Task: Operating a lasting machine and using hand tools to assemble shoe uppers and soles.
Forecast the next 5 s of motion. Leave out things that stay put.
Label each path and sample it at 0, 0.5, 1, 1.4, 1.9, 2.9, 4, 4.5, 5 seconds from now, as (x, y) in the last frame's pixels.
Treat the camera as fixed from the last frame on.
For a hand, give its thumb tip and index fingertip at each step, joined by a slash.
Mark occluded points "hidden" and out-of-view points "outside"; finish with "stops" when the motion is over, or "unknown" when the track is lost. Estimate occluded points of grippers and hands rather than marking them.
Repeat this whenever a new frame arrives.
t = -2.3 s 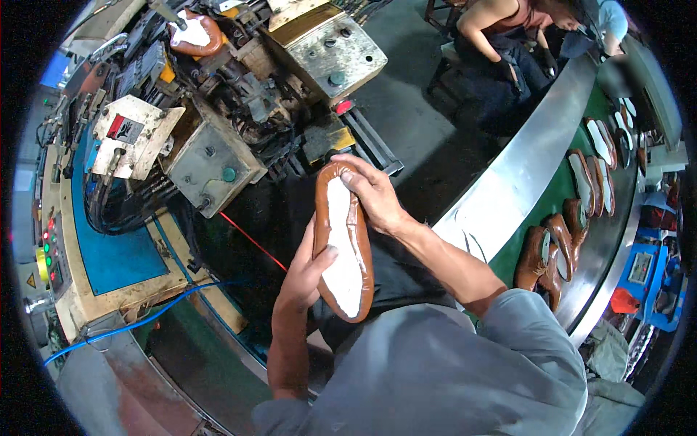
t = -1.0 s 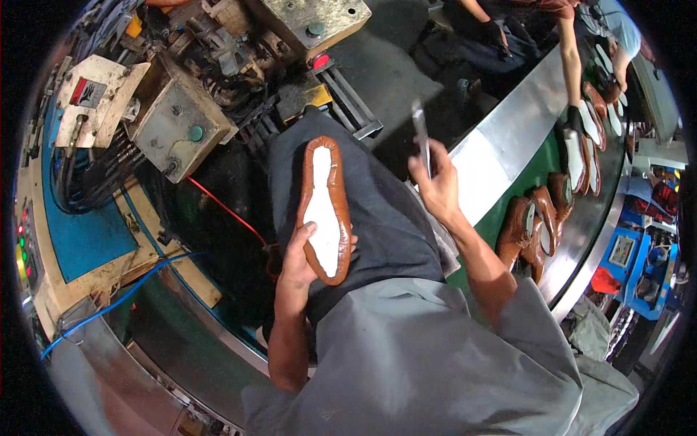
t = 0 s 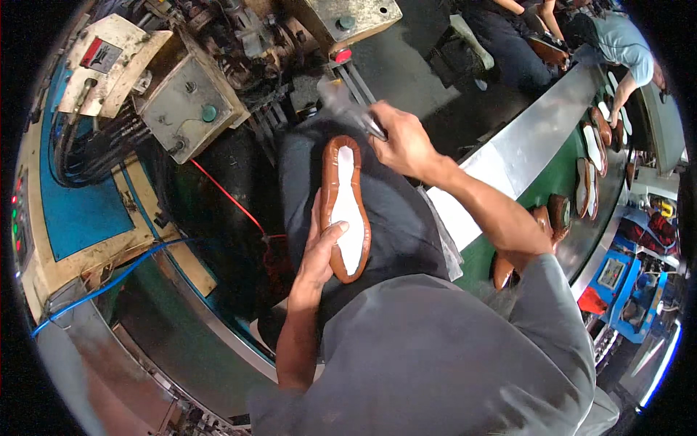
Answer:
brown leather shoe with white insole: (345, 208) (256, 238) (171, 307) (139, 320) stops
brown leather shoe with white insole: outside outside outside outside outside outside outside outside (197, 75)
brown leather shoe with white insole: (504, 268) (504, 268) (504, 268) (504, 268) (504, 268) (470, 198) (373, 181) (405, 99) outside
metal lasting pliers: (354, 111) (375, 143) (415, 137) (424, 137) (465, 211) hidden (463, 206) stops
left hand: (345, 227)/(327, 193) (273, 251)/(269, 220) (203, 313)/(181, 306) (190, 303)/(178, 298) (186, 240)/(187, 237) (462, 151)/(458, 108) (334, 134)/(336, 128) (205, 32)/(204, 36) (176, 84)/(200, 64)
right hand: (374, 139)/(375, 122) (386, 163)/(385, 149) (416, 155)/(413, 154) (425, 150)/(425, 153) (454, 207)/(466, 201) (476, 191)/(452, 181) (386, 237)/(366, 212) (413, 173)/(404, 132) (262, 21)/outside

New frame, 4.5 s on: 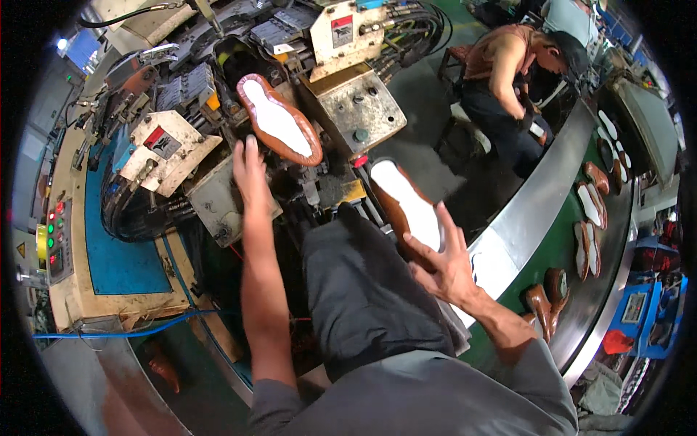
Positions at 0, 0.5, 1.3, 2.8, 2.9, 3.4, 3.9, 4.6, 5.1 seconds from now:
brown leather shoe with white insole: (279, 120) (251, 190) (297, 294) (294, 250) (293, 243) (277, 271) (198, 360) (171, 361) (171, 361)
brown leather shoe with white insole: (406, 209) (278, 95) (277, 100) (238, 88) (236, 89) (240, 86) (244, 81) stops
brown leather shoe with white insole: (529, 323) hidden hidden hidden hidden hidden hidden hidden (505, 352)
left hand: (248, 142)/(246, 142) (231, 190)/(247, 172) (271, 292)/(298, 276) (277, 261)/(306, 245) (277, 252)/(306, 238) (269, 277)/(296, 259) (219, 368)/(196, 357) (206, 361)/(199, 354) (243, 298)/(246, 292)
right hand: (416, 267)/(405, 236) (295, 145)/(276, 112) (293, 146)/(278, 114) (234, 111)/(227, 82) (234, 110)/(232, 81) (244, 108)/(227, 83) (434, 237)/(437, 232) (451, 254)/(452, 240) (509, 359)/(524, 353)

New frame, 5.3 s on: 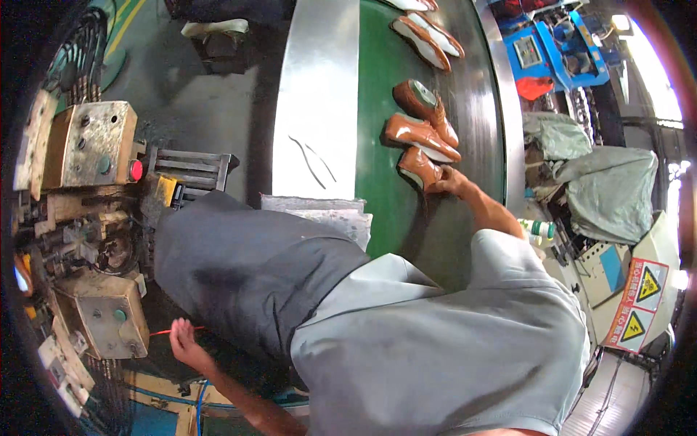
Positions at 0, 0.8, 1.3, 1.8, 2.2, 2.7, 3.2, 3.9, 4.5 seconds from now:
brown leather shoe with white insole: (423, 171) (355, 180) (215, 260) (179, 272) (217, 277) (179, 263) (197, 233) (158, 191) (35, 258)
left hand: (177, 329)/(174, 320) (286, 155)/(291, 148) (149, 255)/(143, 244) (194, 345)/(123, 303) (236, 298)/(173, 282) (129, 302)/(116, 257) (171, 230)/(155, 232) (67, 294)/(69, 282) (124, 367)/(111, 333)
right hand: (431, 190)/(435, 171) (384, 223)/(395, 172) (237, 282)/(218, 232) (240, 277)/(188, 220) (240, 270)/(202, 236) (219, 276)/(174, 233) (248, 266)/(206, 261) (211, 226)/(167, 212) (67, 268)/(41, 273)

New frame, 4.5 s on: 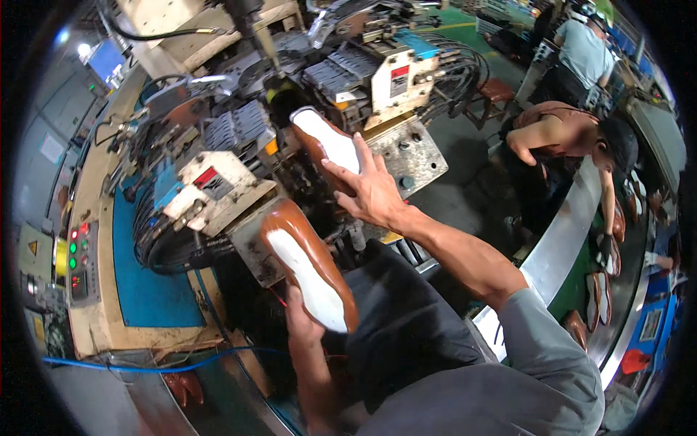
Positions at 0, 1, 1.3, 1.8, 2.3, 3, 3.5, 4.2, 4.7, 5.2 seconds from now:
brown leather shoe with white insole: (308, 267) (360, 313) (353, 285) (344, 305) (224, 391) hidden hidden hidden (204, 386) (204, 386)
brown leather shoe with white insole: (329, 148) (293, 113) (295, 115) (300, 120) (306, 126) stops
brown leather shoe with white insole: (575, 328) hidden hidden hidden hidden hidden (528, 383) (525, 368) (519, 314) (457, 337)
left hand: (288, 288)/(301, 260) (354, 322)/(347, 306) (359, 308)/(333, 284) (357, 318)/(322, 297) (253, 403)/(224, 397) (206, 375)/(191, 362) (299, 381)/(292, 371) (435, 303)/(439, 288) (468, 306)/(488, 285) (444, 348)/(443, 308)
right hand: (343, 197)/(323, 162) (293, 147)/(288, 126) (287, 136)/(284, 111) (316, 284)/(321, 235) (405, 276)/(401, 273) (483, 279)/(485, 275) (533, 398)/(544, 398) (518, 371)/(526, 367) (463, 323)/(489, 276) (421, 332)/(444, 287)

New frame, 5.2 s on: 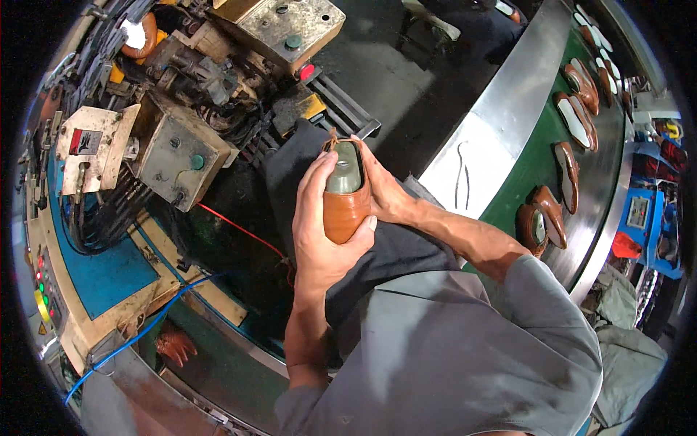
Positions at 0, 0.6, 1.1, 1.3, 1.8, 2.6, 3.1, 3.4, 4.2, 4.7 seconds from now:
brown leather shoe with white insole: (138, 35) (138, 35) (138, 35) (138, 35) (138, 35) (164, 72) (219, 204) (267, 223) (250, 183) (219, 160)
brown leather shoe with white insole: (346, 193) (345, 188) (336, 157) (333, 159) (326, 155) (215, 35) (172, 50) (173, 53) (136, 44) hidden
left hand: (362, 217)/(331, 157) (363, 211)/(339, 156) (307, 127)/(303, 124) (288, 129)/(286, 125) (285, 129)/(287, 131) (155, 74)/(160, 62) (213, 218)/(225, 193) (260, 228)/(276, 213) (265, 204)/(259, 191) (257, 187)/(223, 173)
right hand: (348, 204)/(355, 138) (343, 200)/(353, 136) (369, 216)/(335, 180) (368, 209)/(337, 183) (359, 204)/(331, 181) (243, 91)/(217, 59) (191, 99)/(171, 74) (200, 110)/(172, 73) (142, 70)/(131, 47) (140, 82)/(124, 49)

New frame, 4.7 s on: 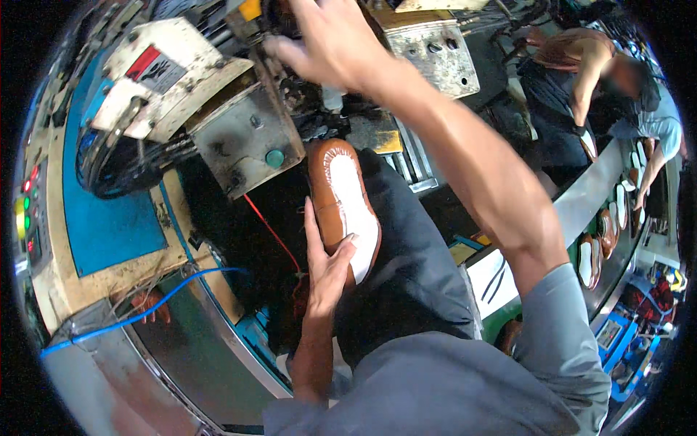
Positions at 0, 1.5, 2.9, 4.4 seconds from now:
brown leather shoe with white insole: (531, 347) (531, 347) (502, 305) (455, 288)
left hand: (353, 238)/(312, 197) (182, 282)/(173, 276) (498, 233)/(507, 213) (404, 206)/(395, 169)
right hand: (281, 42)/outside (516, 289)/(518, 289) (494, 278)/(460, 258) (429, 299)/(450, 236)

